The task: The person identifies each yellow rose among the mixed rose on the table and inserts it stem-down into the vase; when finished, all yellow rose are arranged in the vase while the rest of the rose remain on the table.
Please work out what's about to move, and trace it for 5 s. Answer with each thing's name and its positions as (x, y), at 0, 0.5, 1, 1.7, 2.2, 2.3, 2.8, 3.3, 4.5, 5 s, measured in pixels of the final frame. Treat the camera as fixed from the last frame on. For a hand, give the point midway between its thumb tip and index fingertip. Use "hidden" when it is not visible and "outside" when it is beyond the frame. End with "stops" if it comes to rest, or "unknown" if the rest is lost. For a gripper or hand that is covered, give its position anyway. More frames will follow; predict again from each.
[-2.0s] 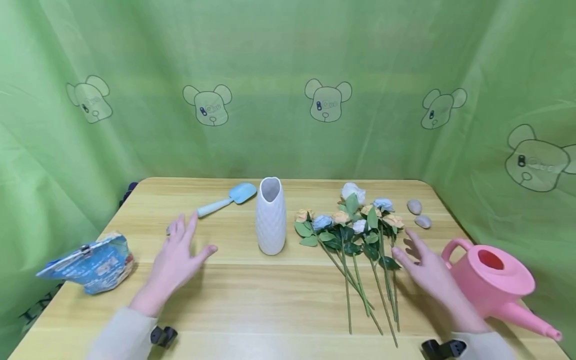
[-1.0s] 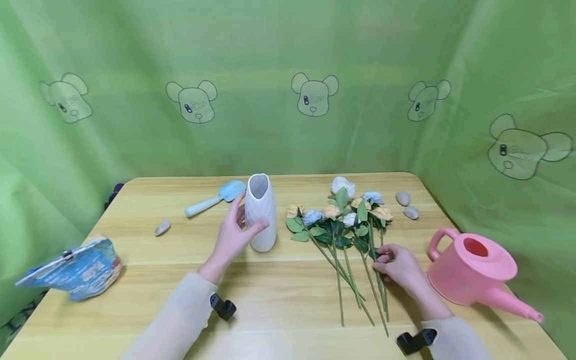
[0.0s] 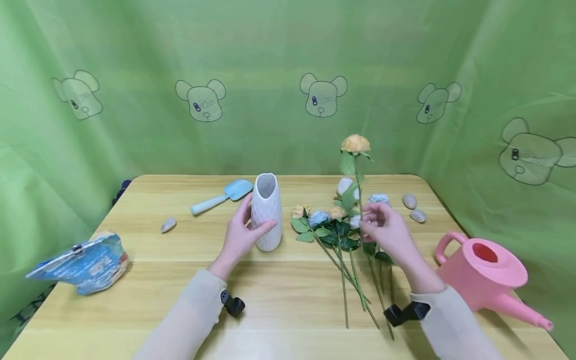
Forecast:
yellow rose: (356, 145) (312, 53) (279, 36) (249, 106) (250, 160) stops
yellow rose: (390, 217) (390, 217) (390, 217) (390, 217) (390, 217) (390, 217) (390, 217) (390, 217) (404, 219) (410, 205)
right hand: (372, 215) (326, 148) (291, 134) (291, 176) (338, 205) (346, 209) (381, 233) (404, 257) (412, 269) (411, 257)

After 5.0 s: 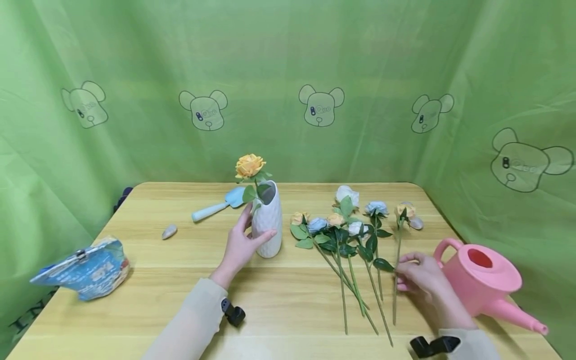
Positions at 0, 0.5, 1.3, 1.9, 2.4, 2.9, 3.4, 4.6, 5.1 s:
yellow rose: (406, 211) (393, 166) (343, 66) (284, 100) (279, 162) stops
right hand: (408, 262) (383, 226) (317, 149) (290, 172) (306, 196) (343, 211) (362, 232) (350, 251) (354, 247)

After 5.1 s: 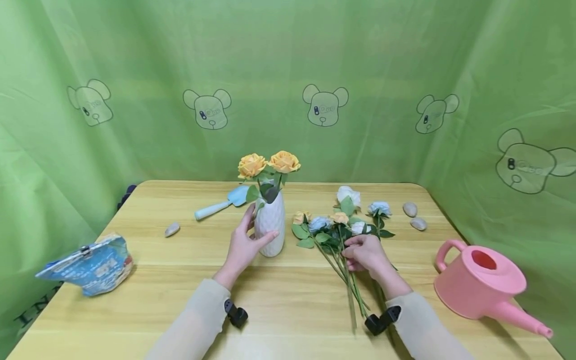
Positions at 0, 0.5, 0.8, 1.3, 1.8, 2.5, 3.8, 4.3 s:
yellow rose: (339, 218) (350, 189) (355, 154) (380, 89) (359, 92) (310, 144) (281, 165) (281, 165)
right hand: (357, 247) (359, 226) (355, 197) (352, 138) (332, 139) (304, 181) (350, 219) (345, 242)

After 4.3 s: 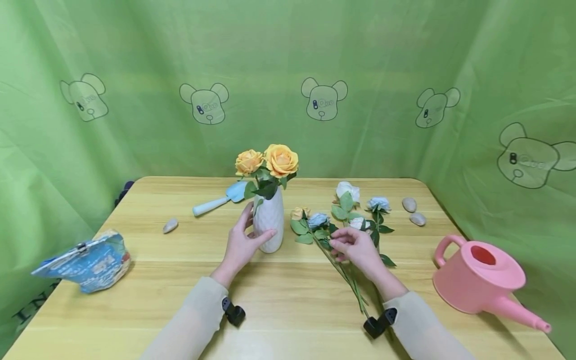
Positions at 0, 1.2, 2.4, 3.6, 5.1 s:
yellow rose: (298, 213) (292, 216) (338, 101) (340, 35) (310, 107)
right hand: (345, 238) (335, 250) (339, 166) (317, 113) (323, 152)

